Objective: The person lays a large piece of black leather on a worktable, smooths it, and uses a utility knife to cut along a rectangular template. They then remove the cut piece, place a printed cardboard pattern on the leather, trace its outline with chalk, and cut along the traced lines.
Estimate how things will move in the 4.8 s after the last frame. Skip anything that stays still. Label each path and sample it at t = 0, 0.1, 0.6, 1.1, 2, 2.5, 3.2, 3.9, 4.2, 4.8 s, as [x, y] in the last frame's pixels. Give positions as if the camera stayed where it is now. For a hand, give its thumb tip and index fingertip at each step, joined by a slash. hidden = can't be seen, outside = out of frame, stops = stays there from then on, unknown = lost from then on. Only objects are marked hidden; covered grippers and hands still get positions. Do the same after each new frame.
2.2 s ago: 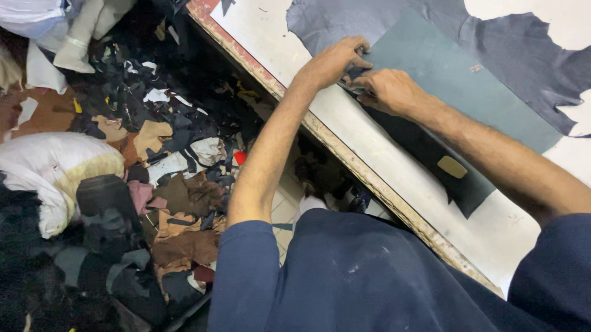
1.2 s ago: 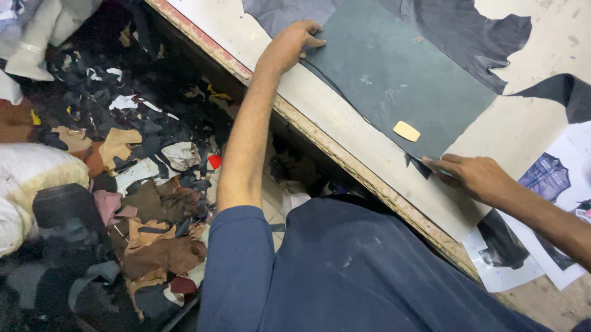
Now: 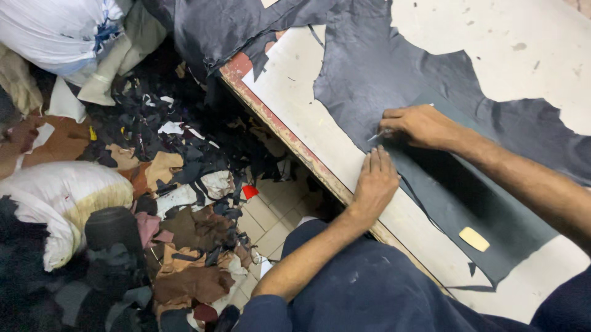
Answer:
teal utility knife: [380, 136] [371, 131] [392, 97] [462, 41] [419, 81] [471, 42] outside outside outside outside
rectangular gray-green and black leather panel: [466, 194] [468, 185] [440, 153] [445, 143] [443, 161] [445, 146] [445, 164] [455, 180] [455, 184] [467, 189]
left hand: [390, 173]/[385, 153] [391, 175]/[385, 153] [388, 174]/[383, 154] [382, 174]/[383, 157] [386, 156]/[393, 132] [385, 156]/[392, 132] [431, 177]/[441, 165] [508, 208]/[512, 184] [516, 220]/[524, 197] [488, 263]/[511, 258]
right hand: [403, 140]/[384, 129] [393, 140]/[375, 132] [397, 141]/[383, 137] [471, 79]/[452, 78] [412, 126]/[398, 120] [479, 80]/[454, 73] [561, 293]/[568, 292] outside outside [481, 316]/[489, 303]

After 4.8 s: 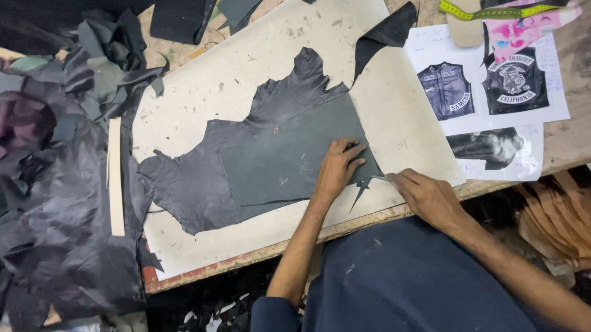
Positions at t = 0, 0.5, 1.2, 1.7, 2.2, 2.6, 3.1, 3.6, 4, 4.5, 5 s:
teal utility knife: [386, 179] [404, 169] [432, 165] [393, 171] [412, 123] [433, 131] stops
rectangular gray-green and black leather panel: [295, 157] [294, 160] [295, 161] [294, 158] [301, 155] [301, 154] [305, 153] [337, 142] [351, 138] outside [177, 2]
yellow tailor's chalk: [343, 170] [343, 170] [343, 170] [343, 170] [343, 170] [341, 170] [392, 115] [417, 93] stops
left hand: [364, 163]/[364, 145] [365, 176]/[362, 151] [367, 177]/[361, 150] [368, 176]/[362, 148] [243, 172]/[227, 175] [246, 186]/[235, 188] [246, 181]/[226, 178] [307, 148]/[286, 132] [320, 129]/[314, 126] outside [176, 15]/[147, 17]
right hand: [403, 189]/[395, 177] [399, 178]/[383, 174] [427, 169]/[410, 159] [381, 183]/[386, 169] [391, 151]/[393, 134] [346, 175]/[334, 162] [377, 128]/[381, 114] [387, 146]/[389, 131] [389, 158]/[393, 143] unknown

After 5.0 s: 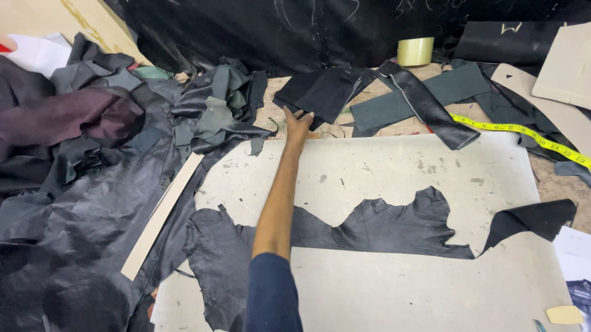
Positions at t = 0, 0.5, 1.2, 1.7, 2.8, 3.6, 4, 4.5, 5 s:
jagged black leather piece: [319, 232] [302, 230] [326, 233] [401, 235] [384, 301] [243, 97] stops
long rounded black leather piece: [97, 235] [97, 235] [97, 235] [97, 235] [97, 235] [97, 235] [97, 235] [97, 235] [112, 251]
left hand: [313, 108]/[284, 96] [221, 315]/[199, 315] [245, 321]/[212, 317] outside outside/[369, 316] [350, 256]/[350, 238] outside outside [63, 331]/outside
right hand: [499, 317]/[510, 309] [450, 259]/[466, 235] [477, 230]/[489, 240] [580, 208]/[580, 208] outside outside/[414, 325] [433, 320]/[426, 316] [216, 313]/[199, 304] [168, 259]/[173, 243]

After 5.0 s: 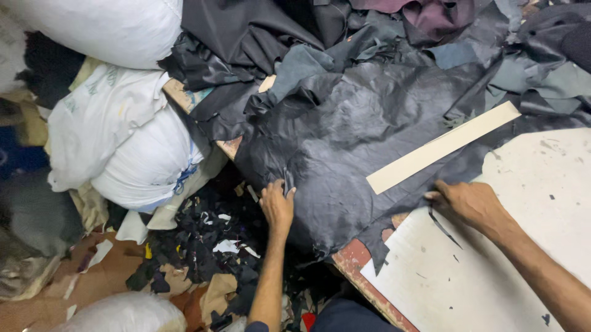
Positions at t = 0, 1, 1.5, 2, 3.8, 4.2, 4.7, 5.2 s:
long rounded black leather piece: [356, 148] outside outside outside hidden outside outside outside
long beige cardboard strip: [443, 148] [443, 148] [443, 148] [443, 148] [468, 170] [486, 192] stops
left hand: [295, 189]/[283, 180] outside unknown
right hand: [432, 199]/[439, 185] outside outside unknown

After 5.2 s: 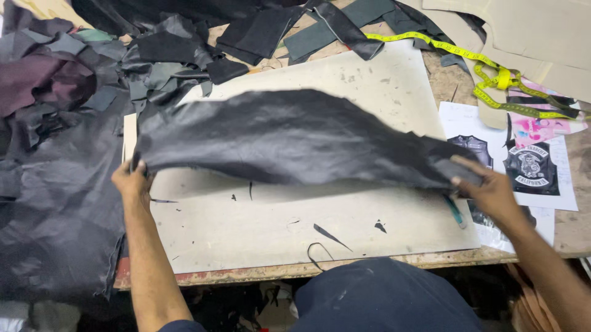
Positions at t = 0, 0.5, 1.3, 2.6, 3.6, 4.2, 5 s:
long rounded black leather piece: [300, 138] [299, 181] stops
left hand: [144, 155]/[141, 150] [147, 204]/[135, 204] [429, 254]/[436, 211] [411, 228]/[411, 192] [198, 188]/[170, 182] stops
right hand: [454, 183]/[455, 160] [428, 227]/[435, 198] [430, 231]/[429, 212] [403, 224]/[422, 188] [405, 219]/[419, 195] [406, 217]/[419, 191] [460, 83]/[466, 65]

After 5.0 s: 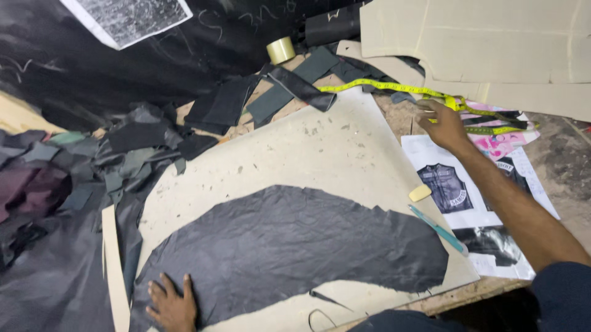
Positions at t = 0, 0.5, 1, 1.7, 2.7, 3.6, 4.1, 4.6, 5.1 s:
cardboard pattern with green printed side: [485, 39] outside outside [361, 229] outside [266, 310] [290, 310] [272, 296] [279, 274]
right hand: [417, 119]/[418, 102] [421, 29]/[414, 38] [402, 33]/[400, 45] [354, 232]/[351, 236] [428, 259]/[419, 258] [438, 325]/[441, 289] outside outside outside/[436, 327]

